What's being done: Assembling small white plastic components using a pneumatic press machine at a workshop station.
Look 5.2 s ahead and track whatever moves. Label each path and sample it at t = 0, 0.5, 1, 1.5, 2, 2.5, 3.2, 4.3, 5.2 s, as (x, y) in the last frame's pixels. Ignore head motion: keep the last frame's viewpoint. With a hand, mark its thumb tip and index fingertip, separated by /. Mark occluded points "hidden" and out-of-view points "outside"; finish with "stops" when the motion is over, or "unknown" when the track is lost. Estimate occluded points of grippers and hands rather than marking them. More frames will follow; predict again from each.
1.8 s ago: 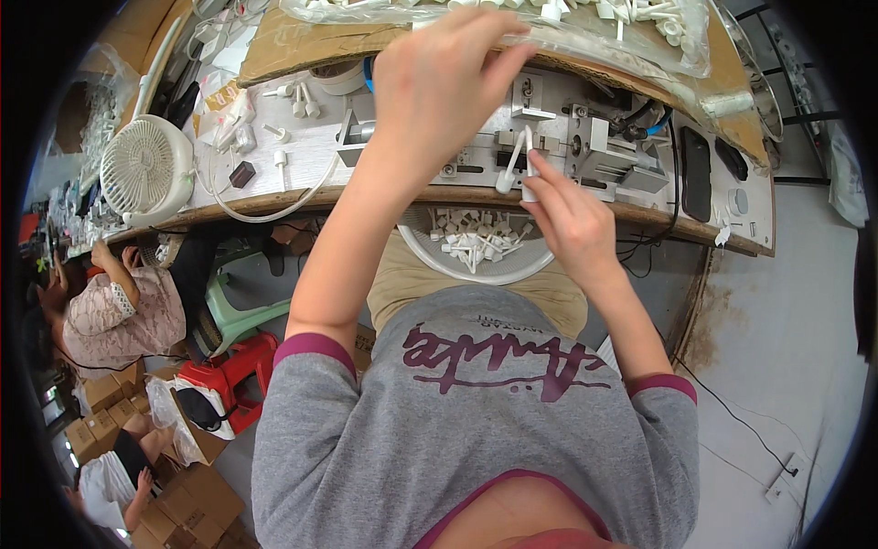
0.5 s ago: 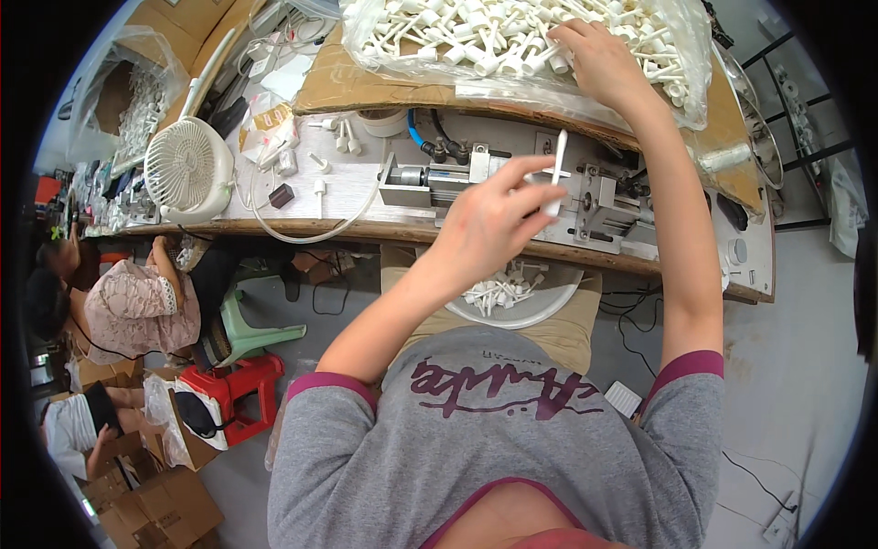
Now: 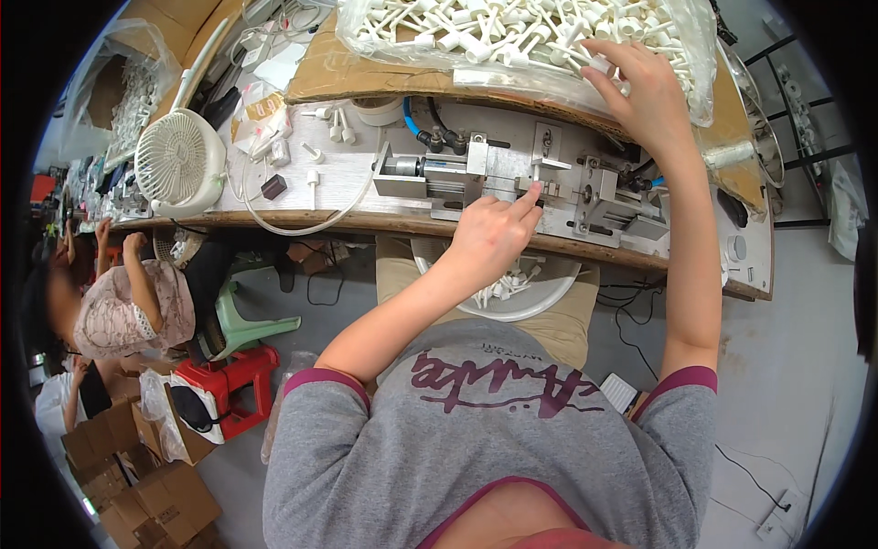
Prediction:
white plastic stem part: (536, 178) (534, 210) hidden hidden hidden hidden hidden hidden hidden
white plastic stem part: (604, 66) (586, 171) (533, 190) (533, 177) hidden hidden hidden hidden hidden
white plastic stem part: hidden hidden hidden (543, 110) (532, 179) (545, 176) hidden hidden hidden
white plastic stem part: hidden hidden hidden hidden hidden hidden hidden (525, 153) (534, 177)
white plastic stem part: hidden hidden hidden hidden hidden hidden (633, 76) (556, 155) (600, 189)
white plastic stem part: hidden hidden hidden hidden hidden hidden hidden (528, 136) (582, 174)
left hand: (525, 227)/(531, 213) (544, 190)/(541, 161) (532, 72)/(538, 65) (548, 138)/(549, 110) (519, 236)/(527, 216) (529, 230)/(532, 219) (528, 105)/(500, 58) (542, 212)/(551, 171) (520, 232)/(526, 212)
right hand: (586, 67)/(586, 44) (580, 207)/(588, 179) (539, 239)/(535, 223) (526, 232)/(530, 211) (568, 68)/(593, 52) (597, 81)/(600, 72) (636, 46)/(621, 41) (559, 178)/(553, 144) (601, 206)/(596, 178)

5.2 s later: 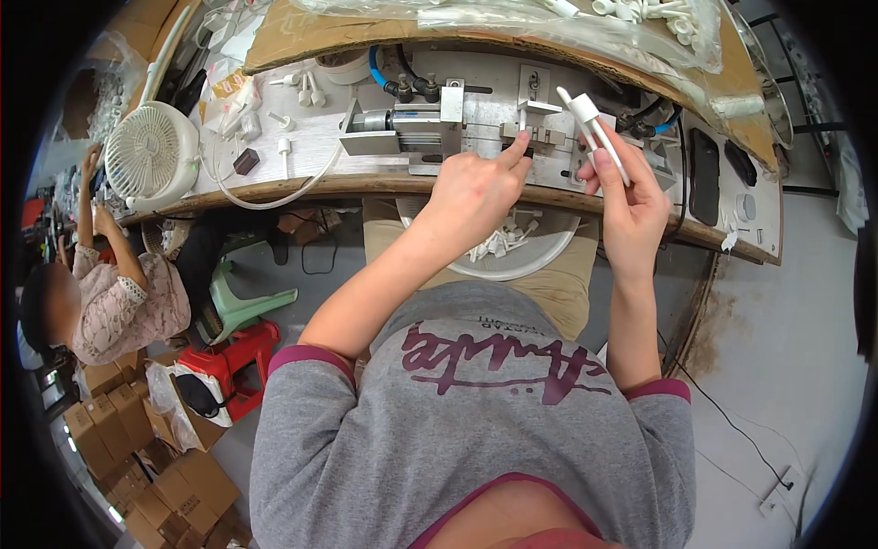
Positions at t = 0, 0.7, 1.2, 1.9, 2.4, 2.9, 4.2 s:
white plastic stem part: (598, 133) (499, 146) (496, 159) (498, 140) (532, 122) (541, 115) (529, 131)
white plastic stem part: (576, 117) (555, 160) (522, 152) (530, 128) hidden hidden hidden
left hand: (510, 184)/(517, 163) (495, 172)/(504, 142) (506, 196)/(507, 156) (501, 181)/(503, 150) (527, 180)/(523, 167) (536, 175)/(529, 169) (527, 190)/(528, 174)
right hand: (599, 153)/(593, 122) (538, 194)/(557, 173) (508, 188)/(531, 179) (519, 177)/(536, 157) (574, 6)/(578, 5) outside (647, 113)/(611, 92)

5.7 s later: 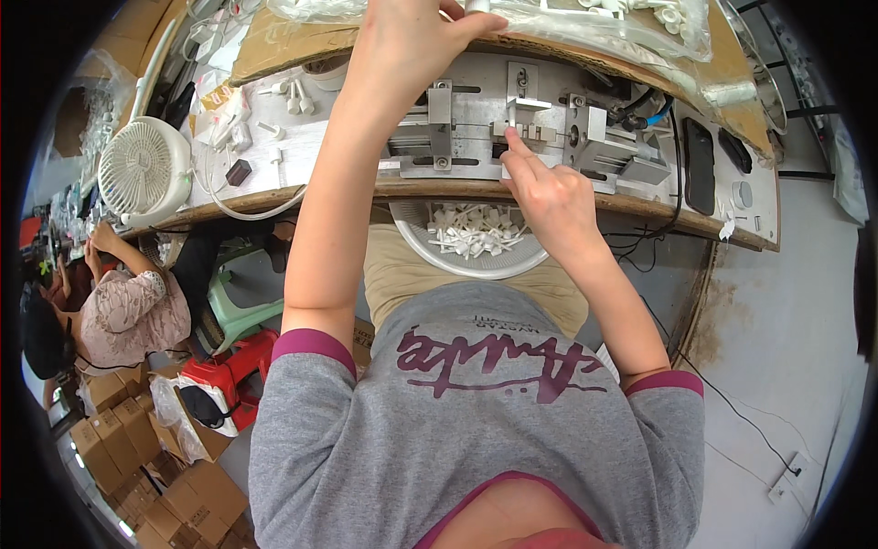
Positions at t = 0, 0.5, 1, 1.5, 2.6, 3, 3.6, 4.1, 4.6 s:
white plastic stem part: (477, 7) (486, 138) (522, 119) (526, 117) hidden hidden hidden hidden hidden
white plastic stem part: hidden hidden hidden hidden hidden hidden (603, 81) (512, 143) (513, 122)
white plastic stem part: hidden hidden hidden hidden hidden outside (649, 62) (604, 120) (602, 127)
left hand: (490, 19)/outside (480, 184)/(489, 146) (506, 180)/(515, 162) (520, 179)/(519, 171) (511, 251)/(514, 213) (521, 238)/(527, 207) (589, 109)/(591, 50) (506, 196)/(518, 165) (503, 182)/(509, 162)
right hand: (515, 181)/(516, 161) (503, 137)/(514, 112) outside outside outside outside (618, 57)/(610, 55) (599, 107)/(588, 99) (596, 115)/(590, 98)

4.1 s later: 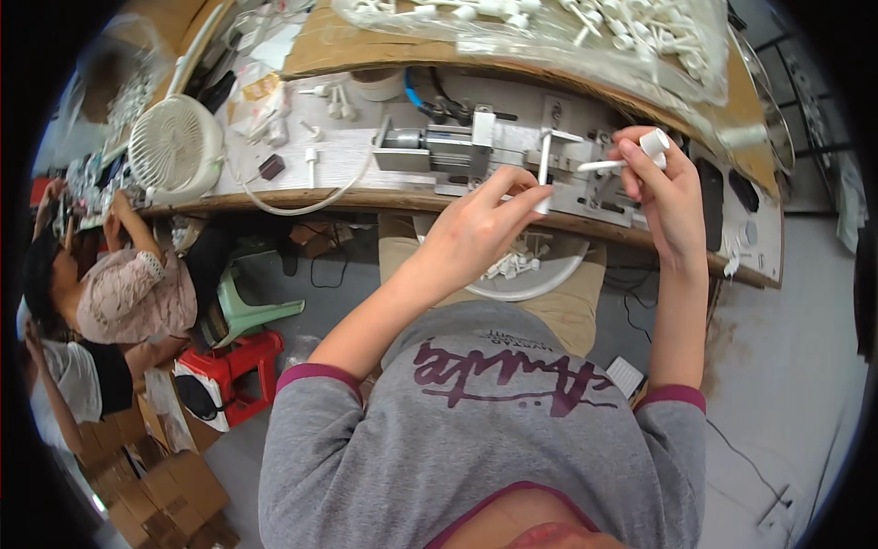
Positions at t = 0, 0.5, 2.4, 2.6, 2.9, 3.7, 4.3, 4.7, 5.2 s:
white plastic stem part: (543, 170) (543, 151) (545, 156) (538, 186) hidden hidden hidden hidden hidden
white plastic stem part: (628, 156) (625, 162) (613, 165) (555, 167) (541, 156) hidden hidden hidden hidden
white plastic stem part: hidden hidden hidden hidden hidden hidden (595, 106) (540, 181) (545, 151)
white plastic stem part: hidden hidden hidden hidden hidden hidden (642, 87) (637, 116) (608, 139)
left hand: (534, 218)/(548, 191) (529, 206)/(536, 188) (550, 209)/(552, 170) (501, 16)/(486, 1) (526, 24)/(517, 7) (535, 210)/(543, 193) (550, 210)/(561, 173) (535, 217)/(544, 193) (536, 209)/(539, 190)
right hand: (625, 145)/(615, 136) (622, 151)/(617, 135) (600, 197)/(612, 172) (559, 215)/(557, 194) (544, 204)/(544, 195) (579, 32)/(579, 22) (648, 79)/(623, 80) (640, 112)/(615, 103) (612, 164)/(610, 142)

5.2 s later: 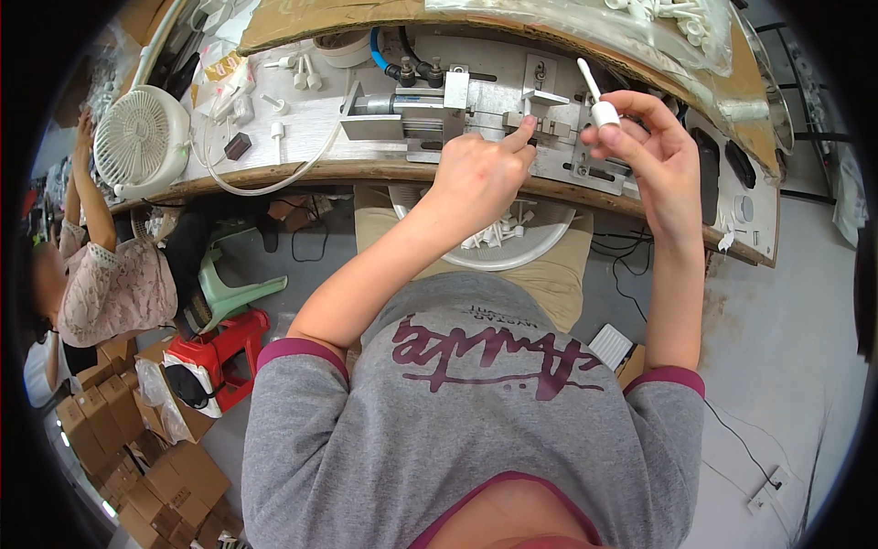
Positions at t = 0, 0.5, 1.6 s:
white plastic stem part: (527, 113) (501, 193) hidden
white plastic stem part: (598, 100) (521, 128) hidden
left hand: (518, 175)/(521, 155) outside (514, 170)/(519, 153)
right hand: (603, 127)/(600, 103) (523, 184)/(525, 165) outside

